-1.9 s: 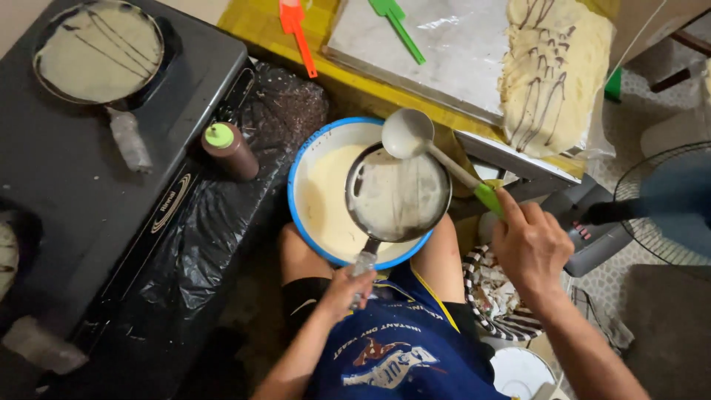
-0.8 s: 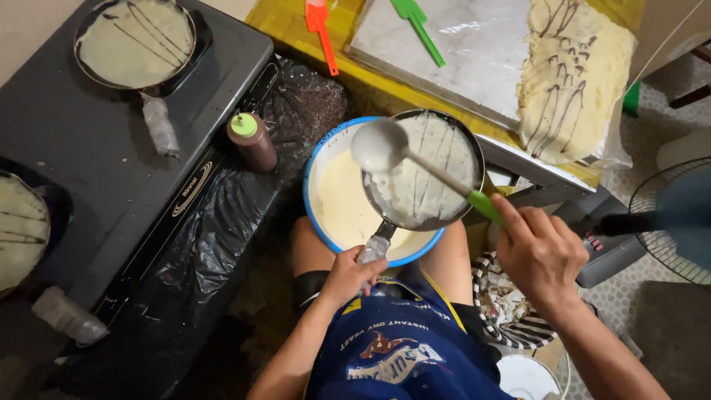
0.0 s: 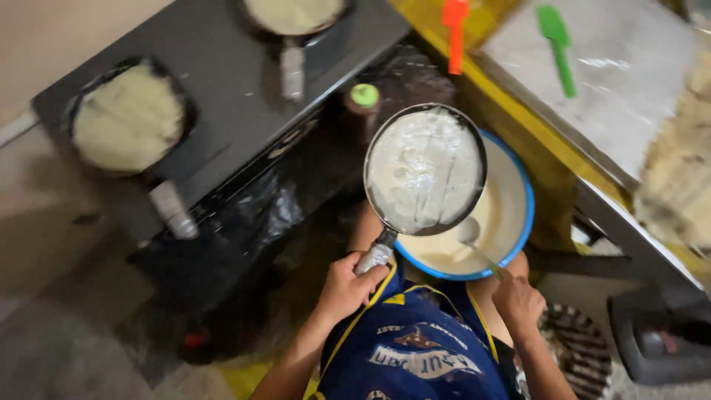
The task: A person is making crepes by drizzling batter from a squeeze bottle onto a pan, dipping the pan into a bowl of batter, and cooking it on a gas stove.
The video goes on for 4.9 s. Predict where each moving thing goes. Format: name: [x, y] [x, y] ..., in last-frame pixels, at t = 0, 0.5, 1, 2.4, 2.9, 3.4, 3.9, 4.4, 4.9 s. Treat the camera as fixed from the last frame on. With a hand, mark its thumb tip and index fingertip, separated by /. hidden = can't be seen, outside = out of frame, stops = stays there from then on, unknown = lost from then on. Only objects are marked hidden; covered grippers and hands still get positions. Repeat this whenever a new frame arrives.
small black frying pan with wrapped handle: [425, 169] [463, 195] [417, 198] hidden hidden hidden [146, 117] stops
small black frying pan with wrapped handle: [128, 119] [128, 119] [128, 119] outside outside outside [250, 148] [326, 169] [476, 221]
ladle with green handle: [484, 256] [476, 260] hidden [480, 272] stops
chocolate squeeze bottle with green cap: [361, 108] [361, 108] [361, 108] [361, 108] [361, 108] [361, 108] [361, 108] [422, 118] [530, 252]
left hand: [385, 268]/[381, 269] [389, 234]/[391, 224] [368, 222]/[369, 222] unknown
right hand: [508, 286]/[496, 267] [487, 289]/[496, 263] [250, 213]/[254, 208] [687, 242]/[681, 245] outside [686, 123]/[703, 103] [372, 179]/[389, 164] [411, 116]/[441, 89] [506, 268]/[518, 231]

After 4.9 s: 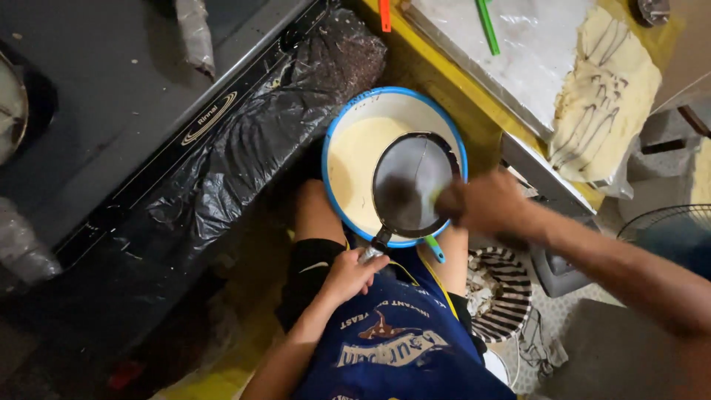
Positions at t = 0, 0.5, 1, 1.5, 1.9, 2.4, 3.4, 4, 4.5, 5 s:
small black frying pan with wrapped handle: [417, 184] [378, 155] [194, 123] [387, 141] [422, 191] [377, 164] [385, 156] [389, 131] [387, 128] [436, 179]
ladle with green handle: [433, 247] [433, 247] [433, 247] [433, 247] [433, 247] [425, 215] [471, 198] [470, 155] [473, 160] [473, 176]
chocolate squeeze bottle with green cap: [472, 208] [478, 167] [305, 76] [300, 77] stops
left hand: [387, 258]/[373, 272] [356, 244]/[347, 265] [259, 258]/[261, 269] [360, 251]/[350, 264] [355, 266]/[350, 279] [348, 245]/[333, 256] [343, 212]/[320, 213] [355, 185]/[350, 205] [376, 216]/[375, 227] [399, 220]/[382, 234]
right hand: [453, 227]/[458, 189] [447, 168]/[475, 133] [301, 98]/[327, 55] [520, 193]/[519, 198] [522, 269]/[515, 251] [439, 235]/[440, 222] [520, 222]/[513, 210] [516, 207]/[515, 180] [528, 217]/[523, 190] [504, 231]/[509, 206]

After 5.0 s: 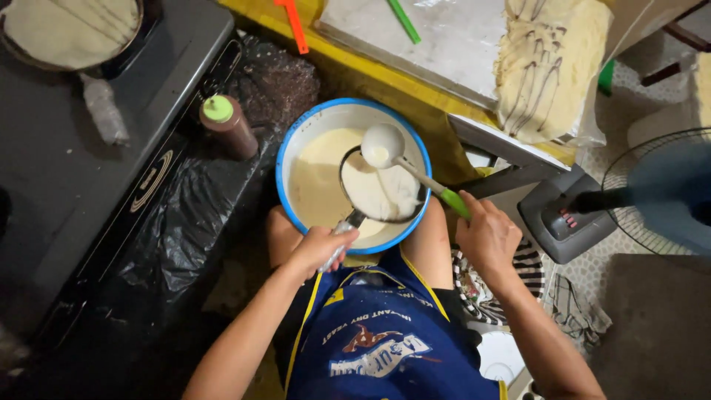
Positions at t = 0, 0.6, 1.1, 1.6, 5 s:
small black frying pan with wrapped handle: [382, 184] [401, 182] [392, 185] [367, 181] [91, 47]
small black frying pan with wrapped handle: [72, 27] [72, 27] [72, 27] [72, 27] outside
ladle with green handle: [416, 173] [414, 174] [411, 166] [410, 218] [416, 242]
left hand: [357, 232]/[346, 249] [361, 257]/[356, 267] [352, 255]/[349, 270] [311, 248]/[300, 238] unknown
right hand: [462, 218]/[461, 193] [465, 222]/[464, 197] [458, 211]/[460, 189] [445, 241]/[437, 229] [579, 81]/[603, 41]

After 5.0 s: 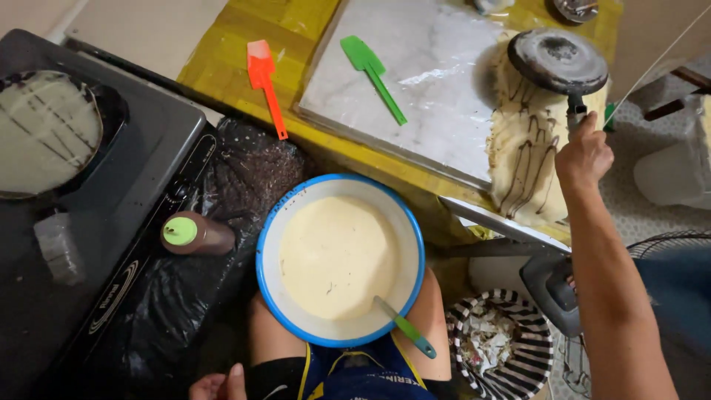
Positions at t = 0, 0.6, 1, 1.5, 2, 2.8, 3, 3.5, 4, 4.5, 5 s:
small black frying pan with wrapped handle: [558, 62] [150, 234] [96, 353] [350, 281] [325, 273] [250, 281] [298, 272] [317, 262] [307, 240] [303, 234] [358, 272]
ladle with green handle: [400, 322] [400, 322] [400, 322] [400, 322] [400, 322] [371, 315] [393, 308] [408, 299] [349, 312] [339, 323] [385, 298]
chocolate squeeze bottle with green cap: [198, 234] [195, 221] [193, 213] [356, 290] [385, 334] [171, 255] stops
right hand: [575, 150]/[598, 111] [285, 321]/[272, 327] [197, 225]/[219, 179] [369, 309]/[368, 259] [382, 340]/[395, 280] [379, 306]/[381, 275] [431, 305]/[430, 298] [475, 302]/[466, 282] [435, 309]/[421, 283] [434, 321]/[419, 295] [441, 317]/[440, 290]

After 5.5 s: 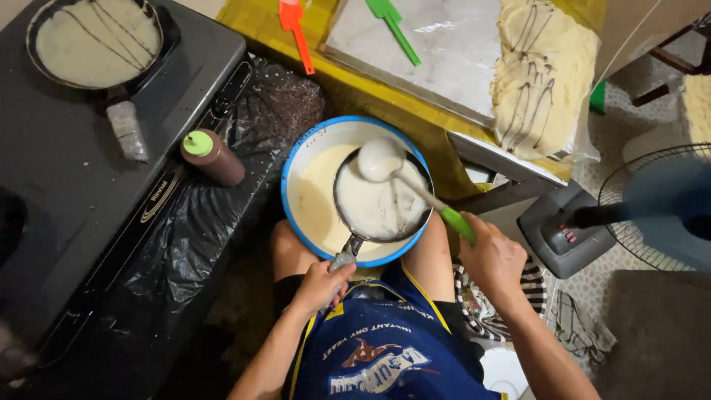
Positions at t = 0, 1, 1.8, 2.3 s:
small black frying pan with wrapped handle: [382, 194] [357, 200] [329, 181] outside
ladle with green handle: [420, 192] [401, 238] hidden hidden
left hand: [354, 265]/[347, 279] [304, 260]/[299, 262] [264, 257]/[266, 253] [30, 287]/[66, 292]
right hand: [464, 236]/[464, 213] [422, 252]/[417, 240] outside [120, 171]/[109, 184]

